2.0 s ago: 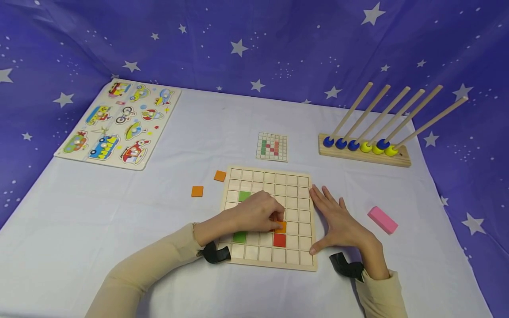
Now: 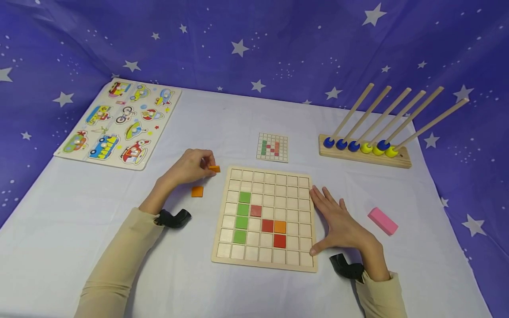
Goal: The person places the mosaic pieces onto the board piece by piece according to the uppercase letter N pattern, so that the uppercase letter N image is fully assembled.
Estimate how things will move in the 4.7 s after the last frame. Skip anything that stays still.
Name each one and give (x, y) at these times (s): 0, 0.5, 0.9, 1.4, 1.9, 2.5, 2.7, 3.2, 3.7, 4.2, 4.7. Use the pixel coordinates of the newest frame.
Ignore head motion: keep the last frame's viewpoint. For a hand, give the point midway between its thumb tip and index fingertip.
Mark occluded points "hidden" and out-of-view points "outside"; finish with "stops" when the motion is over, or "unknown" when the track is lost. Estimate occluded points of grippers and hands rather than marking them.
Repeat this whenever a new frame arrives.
orange square mosaic tile: (214, 168) (220, 164) (246, 179) (279, 205) (281, 215) stops
orange square mosaic tile: (197, 192) (197, 192) (197, 192) (197, 192) (197, 192) (197, 192) (197, 192) (197, 185) (197, 179) (214, 164) (254, 189)
left hand: (212, 171) (219, 163) (244, 178) (277, 204) (282, 214) (282, 213) (278, 207) (231, 179) (199, 176) (218, 166) (255, 187)

